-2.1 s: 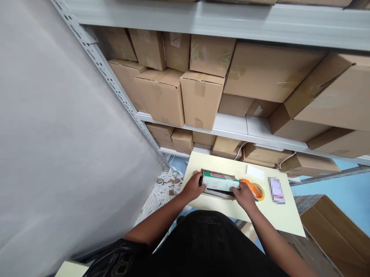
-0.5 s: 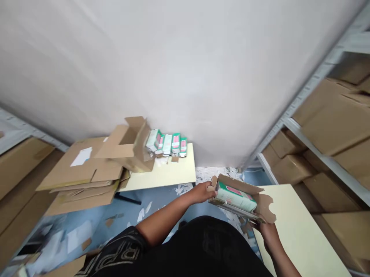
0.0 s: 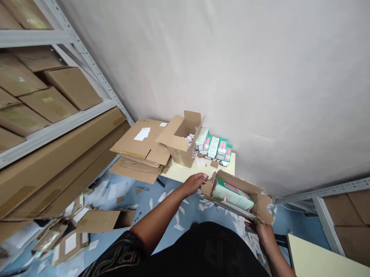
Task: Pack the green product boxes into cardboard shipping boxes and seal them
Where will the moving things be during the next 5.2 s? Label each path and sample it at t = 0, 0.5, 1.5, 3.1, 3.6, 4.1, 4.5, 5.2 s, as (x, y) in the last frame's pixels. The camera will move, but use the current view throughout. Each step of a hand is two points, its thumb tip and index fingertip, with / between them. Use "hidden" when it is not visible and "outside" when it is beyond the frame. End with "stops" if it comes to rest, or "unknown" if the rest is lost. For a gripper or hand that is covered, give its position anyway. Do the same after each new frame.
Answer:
small cardboard shipping box: (236, 199) (218, 177) (194, 170) (234, 196) outside outside outside outside
green product box: (233, 195) (215, 174) (194, 169) (233, 195) outside outside outside hidden
white paper filler scraps: hidden hidden (188, 136) (244, 197) outside outside outside hidden
left hand: (207, 176)/(209, 180) (181, 149)/(181, 149) (193, 138)/(193, 136) (220, 175)/(222, 170) (297, 237)/(303, 234) outside outside outside
right hand: (251, 213)/(252, 205) (231, 182)/(230, 181) (204, 176)/(205, 178) (246, 222)/(244, 218) unknown

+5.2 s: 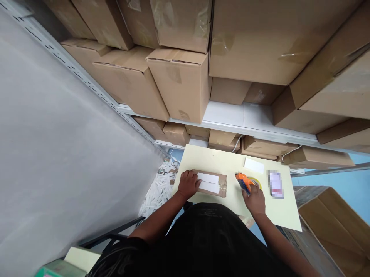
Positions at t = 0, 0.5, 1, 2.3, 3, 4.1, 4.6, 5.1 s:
small cardboard shipping box: (208, 184) (209, 186) (205, 190) (207, 189) (208, 184) stops
orange and blue tape dispenser: (247, 184) (243, 183) (210, 182) (213, 183) (232, 186) (250, 193) (241, 191) (245, 192)
left hand: (200, 181)/(198, 181) (201, 174)/(202, 179) (194, 174)/(199, 178) (194, 184)/(198, 173) (197, 183)/(200, 171) stops
right hand: (242, 189)/(245, 186) (246, 188)/(247, 194) (209, 180)/(216, 188) (211, 178)/(219, 185) (230, 180)/(239, 189) (251, 187)/(258, 196) (237, 183)/(245, 192) (249, 189)/(250, 197)

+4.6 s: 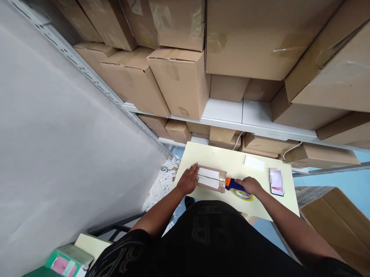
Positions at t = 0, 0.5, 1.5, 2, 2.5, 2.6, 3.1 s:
orange and blue tape dispenser: (239, 187) (243, 188) (241, 179) (241, 179) (242, 178) (243, 177) (253, 208)
left hand: (197, 177)/(199, 166) (197, 178)/(199, 166) (195, 180)/(196, 169) (193, 184)/(193, 176) (192, 184)/(195, 182) (199, 188)/(202, 187) (250, 191)/(248, 191)
right hand: (235, 179)/(243, 188) (247, 185)/(248, 193) unknown

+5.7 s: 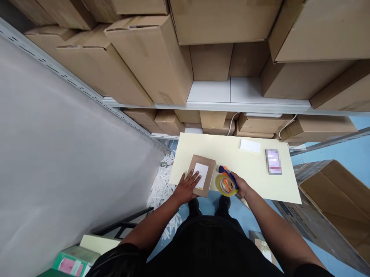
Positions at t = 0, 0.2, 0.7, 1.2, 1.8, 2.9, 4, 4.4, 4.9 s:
small cardboard shipping box: (201, 175) (204, 169) (209, 160) (206, 160) (213, 166) (211, 166) (211, 167) stops
orange and blue tape dispenser: (227, 181) (225, 175) (223, 191) (229, 174) (232, 171) (235, 187) (245, 204) (260, 184) (249, 114)
left hand: (200, 197)/(201, 177) (206, 188)/(205, 169) (216, 180)/(210, 163) (210, 175)/(206, 154) (213, 189)/(212, 167) (218, 180)/(215, 161) unknown
right hand: (230, 171)/(226, 176) (230, 165)/(225, 169) (231, 184)/(223, 185) (235, 167)/(230, 172) (236, 164)/(230, 168) (240, 179)/(234, 182) (247, 192)/(243, 196) (268, 177)/(261, 180) (256, 116)/(259, 122)

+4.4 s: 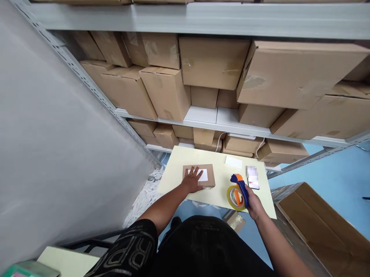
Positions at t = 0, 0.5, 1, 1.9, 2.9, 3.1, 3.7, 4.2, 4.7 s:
orange and blue tape dispenser: (238, 193) (228, 133) (207, 116) (209, 113) stops
left hand: (205, 189)/(202, 172) (183, 198)/(181, 187) (172, 204)/(173, 193) (184, 189)/(185, 182) (206, 164)/(208, 164) (225, 164)/(225, 164) (225, 159)/(227, 161) (227, 160)/(229, 161) (228, 159)/(228, 159)
right hand: (243, 186)/(239, 189) (231, 133)/(234, 138) (206, 117)/(208, 115) (216, 182)/(213, 187) unknown

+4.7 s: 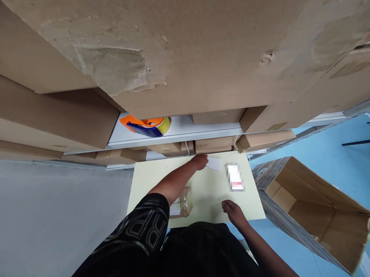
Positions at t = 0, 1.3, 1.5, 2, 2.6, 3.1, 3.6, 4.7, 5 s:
white shipping label: (213, 163) (221, 161) (219, 160) (224, 160) (230, 168) (231, 169) (243, 171) (181, 197) (147, 222)
left hand: (204, 166)/(205, 164) (222, 163)/(227, 158) (220, 163)/(222, 153) (222, 155)/(225, 156) (215, 171)/(220, 163) (219, 172)/(222, 162) (221, 173)/(223, 162) (144, 226)/(149, 226) (78, 276)/(99, 263)
right hand: (223, 203)/(221, 206) (223, 165)/(224, 162) (222, 166)/(224, 162) (227, 164)/(227, 160) (236, 171)/(237, 175) (236, 172)/(238, 176) (248, 173)/(249, 177) (155, 221)/(162, 209) (107, 259)/(123, 240)

